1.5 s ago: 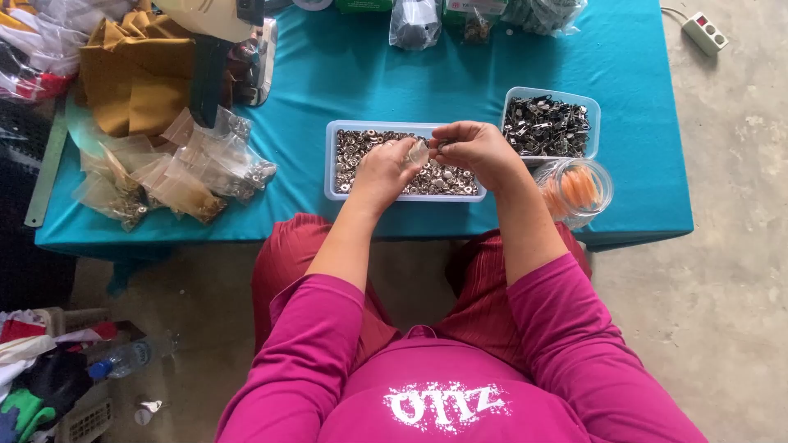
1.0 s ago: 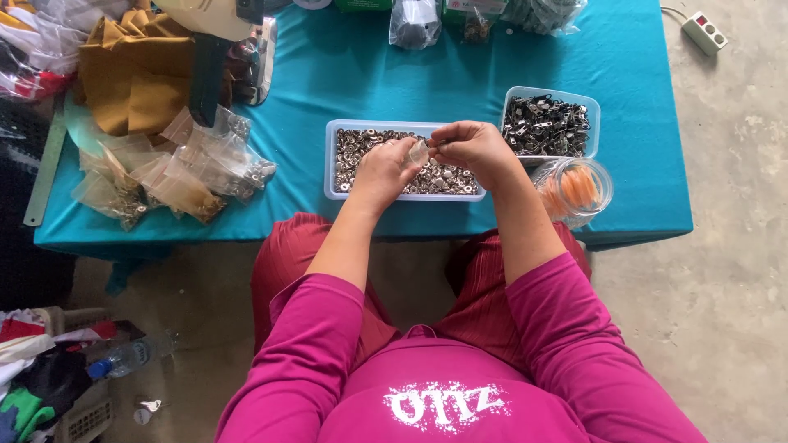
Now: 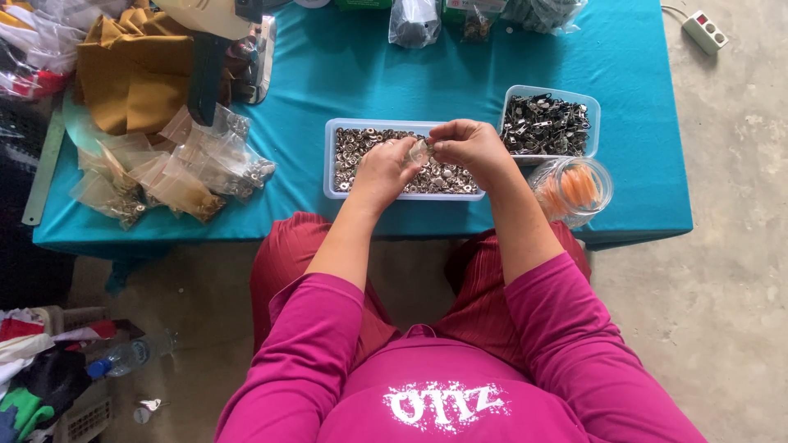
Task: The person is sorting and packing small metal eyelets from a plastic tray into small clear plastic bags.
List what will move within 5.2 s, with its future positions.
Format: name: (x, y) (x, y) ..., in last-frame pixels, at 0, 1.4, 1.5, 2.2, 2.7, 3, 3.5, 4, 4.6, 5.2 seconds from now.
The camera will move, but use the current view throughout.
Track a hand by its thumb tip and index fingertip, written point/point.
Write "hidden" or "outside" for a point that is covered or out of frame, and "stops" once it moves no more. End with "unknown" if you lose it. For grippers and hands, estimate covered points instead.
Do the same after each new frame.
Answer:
small clear plastic bag: (417, 151) (419, 152) (419, 153) (419, 152) (419, 153) (419, 151) (419, 152) (417, 150) (391, 126) (393, 128)
left hand: (419, 168)/(417, 142) (419, 168)/(417, 143) (419, 168)/(417, 143) (418, 169)/(416, 142) (418, 169)/(417, 144) (418, 169)/(416, 142) (419, 168)/(416, 143) (418, 164)/(416, 140) (404, 130)/(391, 109) (406, 136)/(390, 114)
right hand: (434, 149)/(431, 131) (438, 148)/(429, 128) (436, 146)/(429, 126) (439, 145)/(427, 128) (435, 150)/(425, 125) (438, 144)/(424, 126) (436, 142)/(423, 133) (446, 153)/(436, 146) (433, 164)/(422, 161) (422, 175)/(414, 172)

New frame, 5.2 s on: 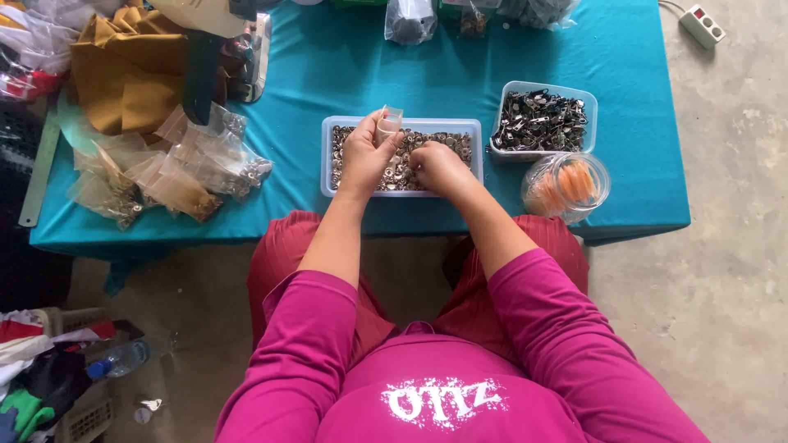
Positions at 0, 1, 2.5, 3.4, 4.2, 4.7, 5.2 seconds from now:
small clear plastic bag: (389, 124) (410, 147) (414, 149) stops
left hand: (402, 132)/(386, 110) (414, 160)/(413, 136) (419, 164)/(416, 138) stops
right hand: (419, 171)/(411, 169) (443, 135)/(441, 117) (437, 138)/(432, 118) (437, 138)/(433, 121) (448, 143)/(431, 120) (438, 139)/(427, 124) (438, 134)/(426, 121)

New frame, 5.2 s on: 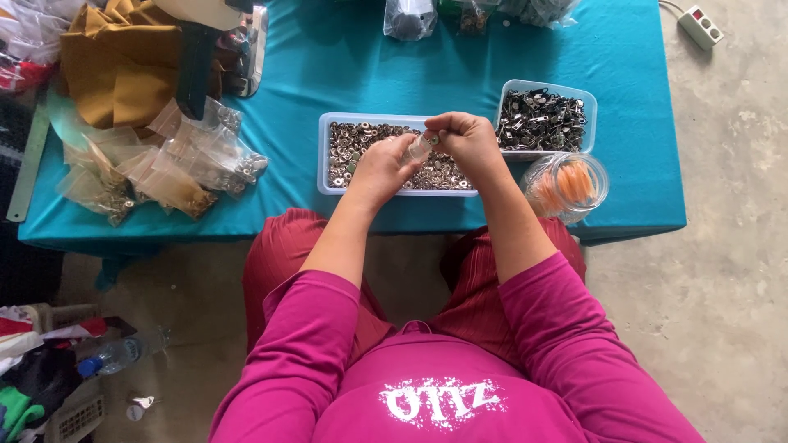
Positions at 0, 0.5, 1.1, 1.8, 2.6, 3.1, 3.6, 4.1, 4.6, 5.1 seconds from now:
small clear plastic bag: (420, 146) (418, 148) (418, 144) (426, 136) (422, 152) (344, 147) (73, 221) (110, 188) (113, 194) (104, 199)
left hand: (420, 163)/(418, 140) (419, 163)/(417, 138) (428, 161)/(430, 134) (433, 176)/(440, 150) (419, 142)/(426, 139) (346, 140)/(351, 137) (61, 227)/(77, 216) (117, 207)/(82, 195) (129, 207)/(83, 204) (219, 89)/(149, 72)
right hand: (439, 133)/(427, 121) (441, 137)/(424, 120) (433, 151)/(425, 146) (433, 129)/(432, 132) (427, 135)/(434, 138) (427, 145)/(425, 137) (457, 152)/(452, 147) (506, 174)/(499, 168) (611, 179)/(614, 176) (594, 190)/(600, 193)

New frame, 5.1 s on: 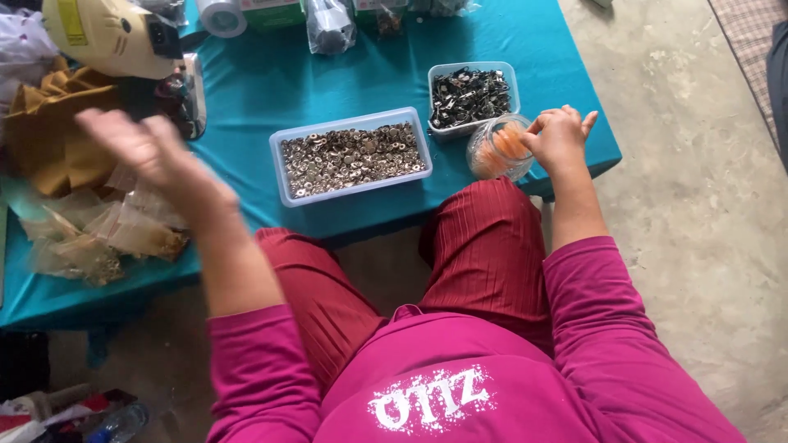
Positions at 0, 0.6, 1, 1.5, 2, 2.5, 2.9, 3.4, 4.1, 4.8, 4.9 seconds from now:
small clear plastic bag: hidden (404, 109) (336, 117) (341, 140) (347, 142) (335, 175) (353, 186) (341, 176) (311, 125) (315, 127) (318, 129)
left hand: (151, 123)/(80, 121) (376, 154)/(348, 111) (352, 139)/(359, 142) (342, 146)/(337, 161) (345, 137)/(343, 153) (354, 148)/(368, 149) (348, 142)/(364, 151) (355, 159)/(364, 154) (332, 135)/(324, 117) (338, 131)/(322, 117) (340, 134)/(324, 119)
right hand: (524, 138)/(529, 139) (410, 104)/(412, 111) (349, 146)/(353, 143) (358, 140)/(358, 136) (357, 152)/(355, 149) (359, 164)/(350, 160) (357, 159)/(351, 162) (360, 161)/(353, 163) (347, 148)/(335, 135) (361, 178)/(351, 149) (363, 176)/(351, 150)

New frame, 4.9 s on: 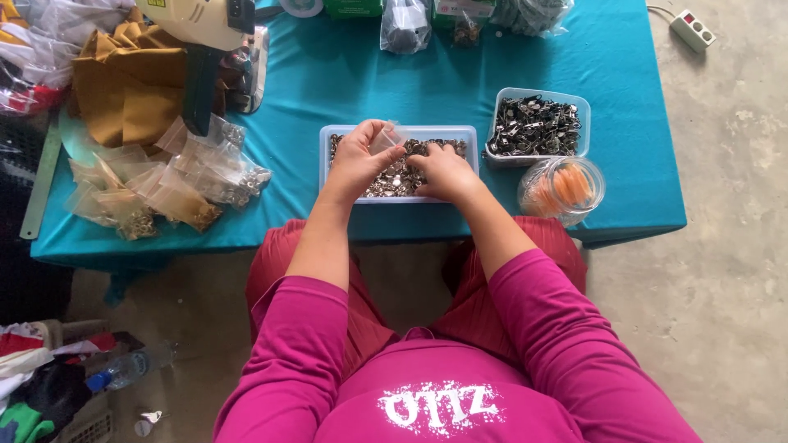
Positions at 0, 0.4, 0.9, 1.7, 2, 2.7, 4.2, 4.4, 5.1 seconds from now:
small clear plastic bag: (387, 139) (386, 140) (390, 148) (409, 164) (409, 164) (398, 148) stops
left hand: (407, 149)/(395, 130) (408, 151)/(397, 136) (406, 160)/(398, 142) (413, 177)/(410, 151) (418, 177)/(411, 152) (416, 158)/(410, 145) (413, 170)/(411, 142) (413, 165)/(411, 138) (414, 158)/(408, 133)
right hand: (416, 192)/(410, 163) (427, 169)/(419, 160) (432, 145)/(427, 139) (410, 160)/(414, 156) (415, 163)/(417, 156) (402, 155)/(401, 143) (409, 159)/(408, 167) (410, 151)/(405, 154) (410, 151)/(402, 149)

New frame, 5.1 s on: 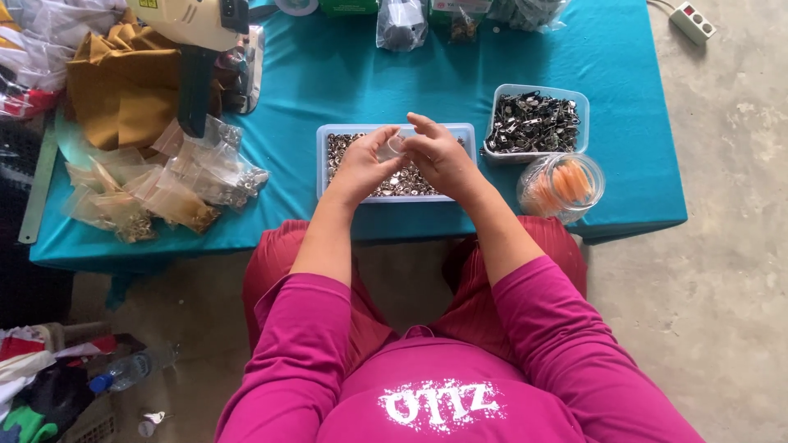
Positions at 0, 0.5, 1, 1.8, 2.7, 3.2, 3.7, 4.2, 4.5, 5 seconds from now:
left hand: (412, 157)/(405, 131) (400, 145)/(387, 118) (400, 150)/(389, 122) (400, 151)/(389, 125) (401, 153)/(393, 129) (407, 165)/(403, 140) (411, 168)/(407, 143) stops
right hand: (408, 150)/(400, 148) (420, 179)/(416, 139) (427, 180)/(420, 166) (430, 142)/(427, 132) (443, 135)/(433, 130) (434, 145)/(429, 132) (430, 149)/(423, 133) (431, 147)/(425, 130) (432, 142)/(427, 127) (431, 148)/(423, 131)

